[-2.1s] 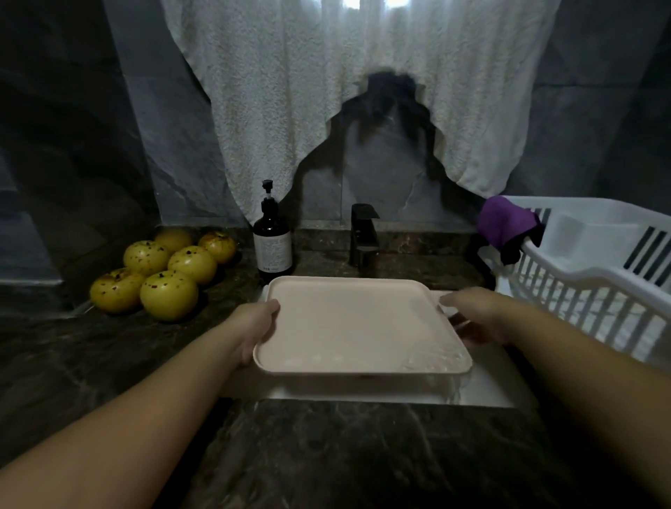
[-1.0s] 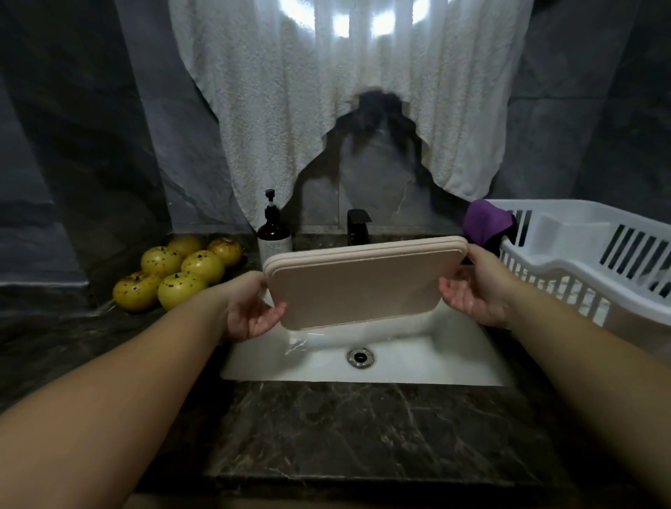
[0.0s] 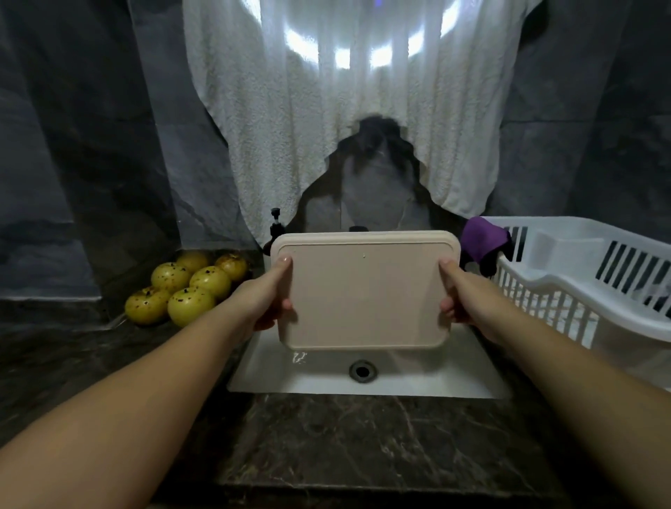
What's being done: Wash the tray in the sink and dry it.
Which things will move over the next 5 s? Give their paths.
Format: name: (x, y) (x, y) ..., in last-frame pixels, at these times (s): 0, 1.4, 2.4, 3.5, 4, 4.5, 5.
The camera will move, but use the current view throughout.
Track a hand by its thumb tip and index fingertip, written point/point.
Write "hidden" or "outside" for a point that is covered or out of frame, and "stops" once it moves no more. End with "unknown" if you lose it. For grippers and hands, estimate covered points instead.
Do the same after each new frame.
pale pink rectangular tray: (365, 291) (363, 312) (380, 294) (374, 297) (367, 282) (354, 276) (374, 293)
purple cloth: (484, 239) (484, 239) (473, 234) (388, 254) (295, 273) (355, 283) (346, 247)
left hand: (285, 253)/(289, 287) (282, 286)/(288, 304) (301, 261)/(314, 272) (293, 271)/(311, 284) (277, 273)/(301, 278) (262, 268)/(283, 272) (287, 266)/(306, 275)
right hand: (442, 258)/(439, 288) (457, 323)/(441, 286) (470, 254)/(472, 243) (377, 267)/(384, 258) (290, 295)/(287, 271) (357, 310)/(354, 285) (340, 263)/(343, 245)

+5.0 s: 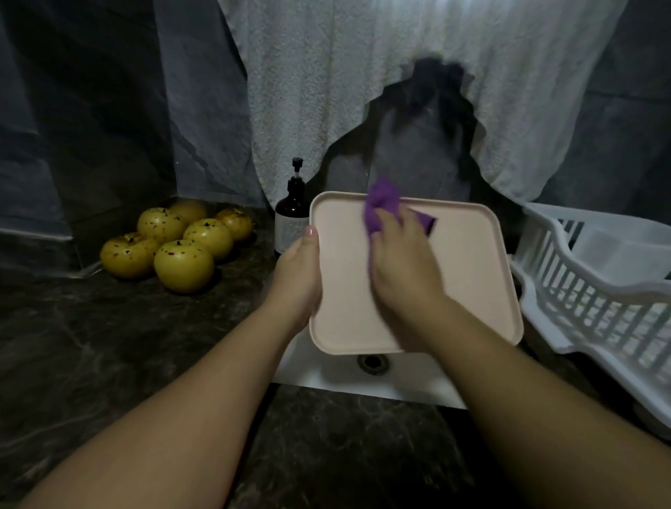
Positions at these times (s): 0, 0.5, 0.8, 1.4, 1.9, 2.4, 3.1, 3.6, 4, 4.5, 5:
pale pink rectangular tray: (412, 275) (412, 266) (407, 259) (421, 247) (393, 258) (425, 268) (418, 247) (390, 173) (462, 164) (486, 225) (467, 225)
purple cloth: (390, 212) (407, 220) (344, 254) (338, 236) (451, 248) (450, 190) (429, 233) (422, 161) (479, 72) (526, 6) (457, 86)
left hand: (309, 228)/(329, 243) (302, 221)/(325, 240) (298, 224)/(321, 239) (305, 225)/(333, 238) (286, 220)/(310, 240) (315, 226)/(337, 244) (307, 190)/(328, 218) (330, 139)/(357, 159) (357, 138)/(351, 137) (395, 159)/(393, 168) (374, 181)/(383, 183)
right hand: (376, 233)/(380, 211) (397, 245)/(399, 216) (343, 292)/(338, 256) (323, 276)/(324, 238) (442, 284)/(442, 246) (427, 213)/(437, 192) (400, 278)/(410, 227) (439, 224)/(419, 179) (476, 151)/(463, 92) (507, 56)/(522, 10) (450, 121)/(463, 81)

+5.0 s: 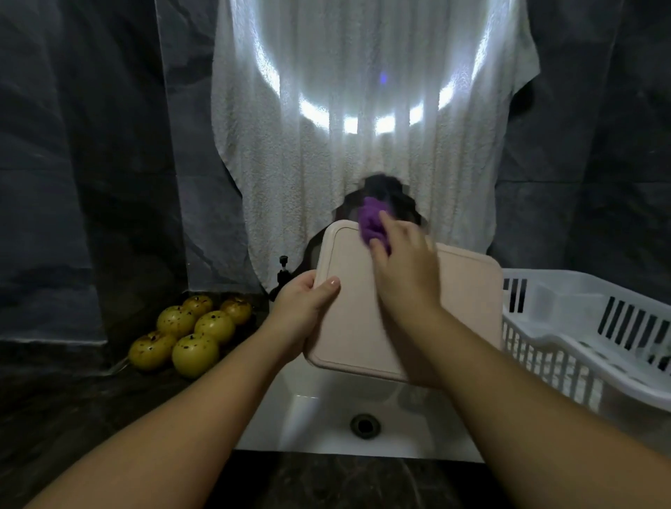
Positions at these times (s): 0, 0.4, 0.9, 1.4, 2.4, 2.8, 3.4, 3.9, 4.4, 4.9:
pale pink rectangular tray: (404, 306) (372, 307) (381, 307) (376, 287) (365, 302) (354, 308) (352, 315) (348, 324) (367, 341) (375, 333)
purple cloth: (374, 221) (443, 248) (424, 259) (367, 279) (432, 272) (442, 276) (449, 275) (446, 269) (364, 250) (378, 268)
left hand: (333, 281)/(340, 281) (293, 288)/(303, 287) (307, 289)/(317, 289) (300, 274)/(312, 275) (288, 292)/(304, 294) (271, 293)/(285, 296) (266, 299)/(280, 301) (266, 296)/(280, 295) (317, 296)/(318, 295) (345, 288)/(335, 258)
right hand: (376, 239)/(383, 212) (445, 255)/(456, 235) (425, 267)/(436, 245) (370, 293)/(380, 267) (428, 284)/(439, 264) (439, 288)/(448, 266) (446, 276)/(455, 261) (440, 271)/(450, 250) (350, 264)/(355, 234) (368, 281)/(367, 263)

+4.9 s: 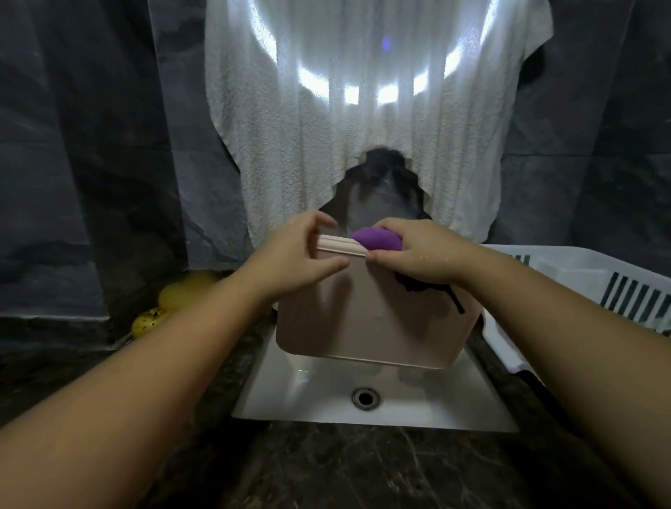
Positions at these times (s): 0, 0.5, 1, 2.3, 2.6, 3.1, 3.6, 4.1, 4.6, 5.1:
pale pink rectangular tray: (375, 306) (357, 310) (361, 314) (383, 326) (381, 302) (374, 308) (371, 289) (351, 313) (343, 330) (378, 292)
purple cloth: (380, 241) (389, 247) (403, 227) (397, 227) (416, 245) (413, 263) (431, 256) (439, 300) (431, 324) (328, 305)
left hand: (345, 261)/(336, 231) (365, 275)/(337, 270) (369, 239)/(349, 239) (374, 268)/(362, 255) (349, 246)/(333, 238) (350, 280)/(344, 258) (316, 239)/(321, 254) (287, 320)/(290, 340) (256, 316)/(260, 335) (283, 275)/(300, 282)
right hand: (368, 253)/(368, 236) (379, 261)/(378, 241) (379, 231)/(379, 221) (375, 243)/(379, 224) (392, 258)/(397, 236) (403, 281)/(403, 255) (429, 275)/(417, 243) (446, 314)/(435, 278) (430, 326)/(426, 320) (335, 324)/(327, 285)

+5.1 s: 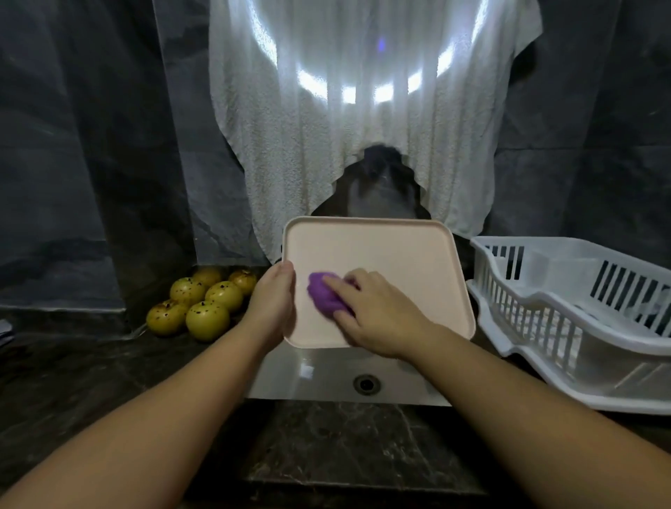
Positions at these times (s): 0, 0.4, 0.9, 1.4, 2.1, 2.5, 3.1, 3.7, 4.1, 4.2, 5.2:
pale pink rectangular tray: (375, 281) (382, 287) (394, 289) (384, 291) (407, 298) (404, 296) (399, 297) (398, 300) (386, 293) (386, 293) (232, 335)
purple cloth: (328, 293) (376, 249) (384, 252) (434, 254) (513, 253) (513, 248) (510, 255) (504, 277) (500, 281) (497, 281) hidden
left hand: (286, 266)/(302, 272) (295, 272)/(312, 275) (307, 267)/(323, 268) (312, 259)/(324, 263) (337, 269)/(352, 268) (337, 267)/(349, 268) (334, 266)/(347, 267) (332, 268)/(344, 274) (318, 265)/(329, 270) (316, 265)/(328, 272) (99, 321)/(105, 334)
right hand: (335, 309)/(327, 274) (387, 261)/(381, 233) (390, 262)/(388, 238) (442, 269)/(430, 243) (504, 243)/(522, 238) (519, 214)/(523, 211) (509, 230)/(486, 224) (486, 276)/(474, 270) (490, 283)/(504, 279) (495, 289)/(501, 286) (281, 316)/(296, 314)

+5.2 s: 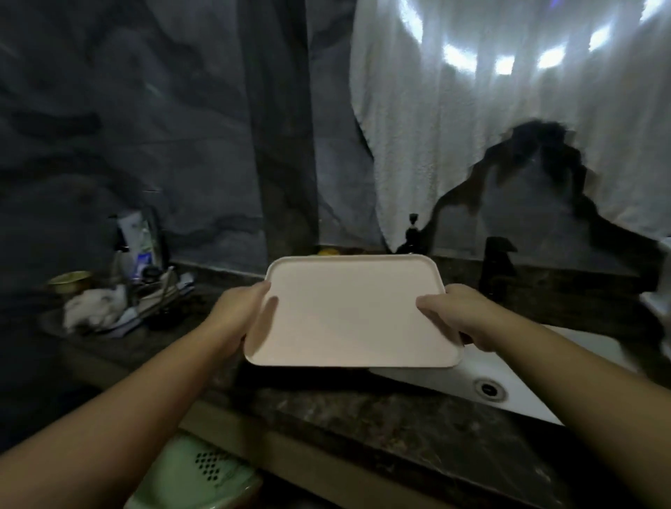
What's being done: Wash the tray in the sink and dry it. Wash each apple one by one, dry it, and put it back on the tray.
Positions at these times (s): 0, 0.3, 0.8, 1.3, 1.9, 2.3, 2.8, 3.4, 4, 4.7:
pale pink rectangular tray: (353, 312) (294, 353) (284, 356) (276, 354) (249, 353) stops
yellow speckled apple: (339, 296) (339, 296) (339, 296) (339, 296) (343, 292) (379, 285) (487, 312) (484, 314) (494, 315) (492, 315)
left hand: (266, 282)/(267, 294) (209, 304)/(209, 328) (226, 300)/(213, 312) (246, 301)/(231, 296) (323, 269)/(324, 288) (356, 255)/(364, 282) (489, 300)/(484, 309) (506, 313)/(475, 302) (512, 317)/(487, 303) (504, 308)/(497, 319)
right hand: (418, 302)/(430, 302) (355, 339)/(359, 346) (331, 345)/(331, 352) (334, 328)/(336, 326) (324, 303)/(354, 280) (370, 297)/(391, 272) (478, 319)/(499, 286) (509, 260)/(512, 255) (505, 262)/(507, 244) (520, 294)/(505, 324)

